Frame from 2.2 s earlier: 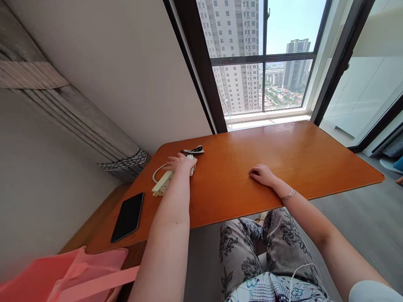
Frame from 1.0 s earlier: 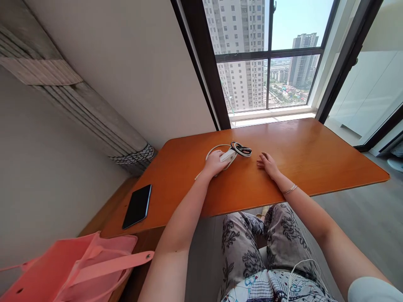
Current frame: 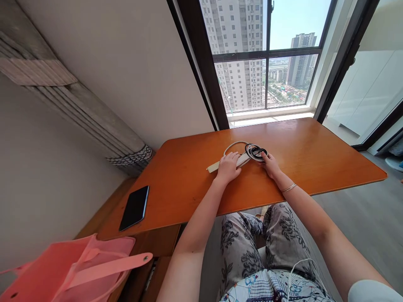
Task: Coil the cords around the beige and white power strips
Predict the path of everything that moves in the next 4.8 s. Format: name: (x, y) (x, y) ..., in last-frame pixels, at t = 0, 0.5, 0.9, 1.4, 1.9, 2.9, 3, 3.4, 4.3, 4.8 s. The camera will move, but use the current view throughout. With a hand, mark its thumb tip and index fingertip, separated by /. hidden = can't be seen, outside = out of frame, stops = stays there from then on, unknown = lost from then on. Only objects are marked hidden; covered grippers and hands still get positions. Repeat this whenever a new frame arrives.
beige power strip with black cord: (215, 167) (223, 159) (223, 159) (223, 159) (223, 159) (223, 159) (223, 159) (218, 158) stops
white power strip with white cord: (241, 160) (234, 167) (235, 167) (236, 168) (237, 165) (234, 166) (234, 166) (230, 165) stops
left hand: (238, 168)/(241, 156) (255, 168)/(260, 158) (254, 168)/(259, 160) (255, 170)/(261, 162) (255, 171)/(262, 164) (254, 160)/(255, 167) (252, 157)/(255, 162) (251, 158)/(251, 157) (254, 162)/(251, 162) (253, 165)/(249, 155)
right hand: (260, 151)/(258, 154) (259, 154)/(259, 153) (257, 156)/(260, 149) (260, 156)/(263, 150) (262, 155)/(265, 152) (258, 155)/(262, 151) (258, 155)/(262, 152) (254, 159)/(258, 154) (255, 160)/(257, 156) (259, 153)/(259, 150)

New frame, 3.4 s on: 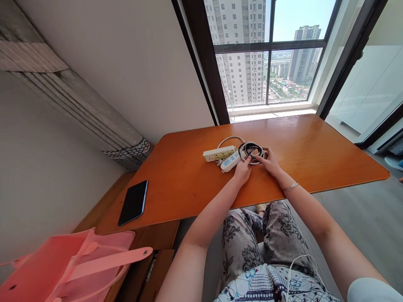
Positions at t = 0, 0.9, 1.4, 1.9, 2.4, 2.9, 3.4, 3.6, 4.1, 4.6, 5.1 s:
beige power strip with black cord: (219, 154) (219, 152) (219, 152) (220, 152) (219, 152) (218, 152) (218, 152) (218, 152) (219, 152) (229, 146) (247, 150)
white power strip with white cord: (231, 161) (229, 161) (230, 161) (223, 165) (220, 165) (218, 172) (218, 172) (213, 176) stops
left hand: (252, 154)/(252, 153) (256, 158)/(252, 158) (254, 161)/(250, 151) (269, 177)/(266, 156) (253, 165)/(253, 161) (246, 161)/(245, 157) (246, 162)/(245, 156) (246, 161)/(243, 153) (245, 162)/(241, 157) (242, 160)/(234, 153) (244, 156)/(244, 145)
right hand: (255, 155)/(259, 150) (256, 156)/(258, 153) (260, 149)/(261, 146) (258, 155)/(261, 141) (287, 153)/(287, 151) (303, 146)/(308, 140) (270, 146)/(268, 141) (265, 141)/(263, 138) (256, 150)/(259, 148) (263, 135)/(265, 134) (268, 135)/(272, 138)

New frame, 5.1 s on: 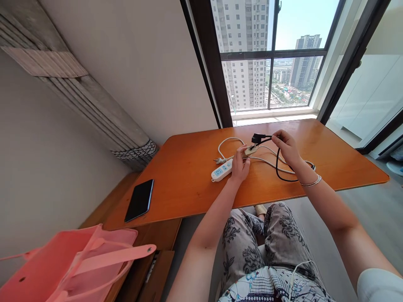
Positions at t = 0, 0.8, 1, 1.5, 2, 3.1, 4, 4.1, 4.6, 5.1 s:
beige power strip with black cord: (249, 152) (239, 156) (218, 157) (209, 158) (242, 175) (248, 187) (239, 206) (237, 207) (243, 208) (243, 211)
left hand: (246, 157)/(246, 147) (234, 148)/(237, 149) (194, 137)/(198, 140) (189, 138)/(189, 141) (240, 152)/(238, 155) (237, 149)/(238, 149) (267, 173)/(267, 182) (258, 170)/(257, 184) (243, 157)/(241, 173) (235, 160)/(233, 174)
right hand: (270, 137)/(274, 140) (312, 122)/(313, 131) (336, 122)/(334, 132) (321, 144)/(328, 141) (263, 161)/(257, 156) (274, 168)/(265, 161) (268, 173)/(261, 162) (272, 167)/(264, 161) (270, 161)/(265, 162) (266, 166)/(260, 165)

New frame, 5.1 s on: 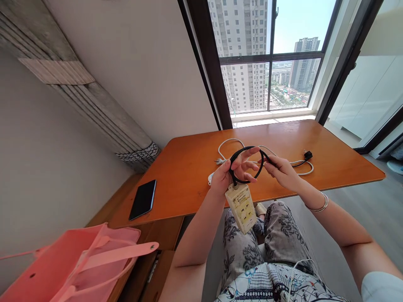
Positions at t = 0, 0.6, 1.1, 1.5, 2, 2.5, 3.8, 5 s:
beige power strip with black cord: (241, 207) (232, 206) (236, 199) (249, 202) (243, 205) (245, 221) (248, 205) (240, 237)
left hand: (232, 158)/(231, 172) (212, 159)/(219, 172) (223, 163)/(230, 172) (249, 171)/(259, 172) (239, 163)/(241, 175) (243, 169)/(245, 184) (253, 176)/(250, 174) (252, 184)/(245, 190)
right hand: (262, 165)/(257, 164) (274, 160)/(271, 158) (263, 177)/(257, 172) (253, 181)/(249, 179) (266, 173)/(262, 166) (261, 157)/(255, 166) (256, 221)/(246, 194) (258, 185)/(251, 155)

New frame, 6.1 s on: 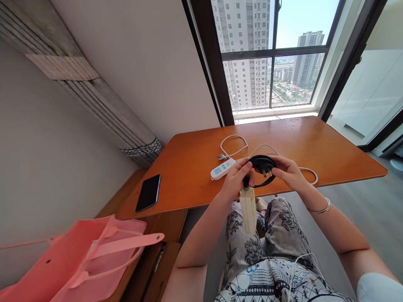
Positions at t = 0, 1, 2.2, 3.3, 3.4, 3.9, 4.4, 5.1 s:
beige power strip with black cord: (248, 211) (262, 199) (286, 180) (272, 167) (271, 168) (270, 170) (270, 170) (298, 134)
left hand: (253, 162)/(255, 164) (238, 149)/(238, 148) (265, 167)/(255, 160) (264, 170)/(263, 164) (262, 170)/(262, 163) (256, 159)/(260, 164) (255, 162)/(257, 163) (251, 162)/(251, 165)
right hand: (271, 171)/(263, 159) (259, 202)/(256, 174) (278, 188)/(272, 170) (273, 163)/(270, 163) (273, 163)/(269, 164) (271, 168)/(268, 166) (272, 168)/(269, 167) (301, 131)/(298, 133)

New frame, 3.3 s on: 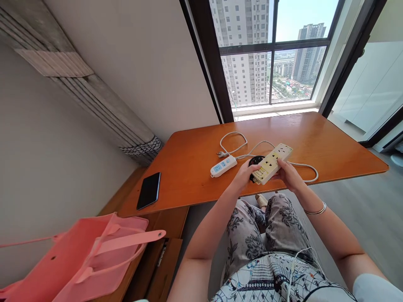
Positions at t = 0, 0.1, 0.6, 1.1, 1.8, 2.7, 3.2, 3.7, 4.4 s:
beige power strip with black cord: (272, 164) (271, 164) (270, 167) (270, 167) (298, 131) (307, 130) (307, 129) stops
left hand: (264, 167)/(263, 160) (262, 167)/(262, 160) (255, 156)/(260, 161) (255, 159)/(257, 160) (251, 159)/(251, 162) (256, 170)/(257, 171) stops
right hand: (273, 159)/(269, 160) (273, 160)/(269, 161) (271, 165)/(268, 163) (272, 164)/(269, 163) (301, 128)/(298, 130) (308, 128)/(313, 131) (300, 135)/(308, 129) unknown

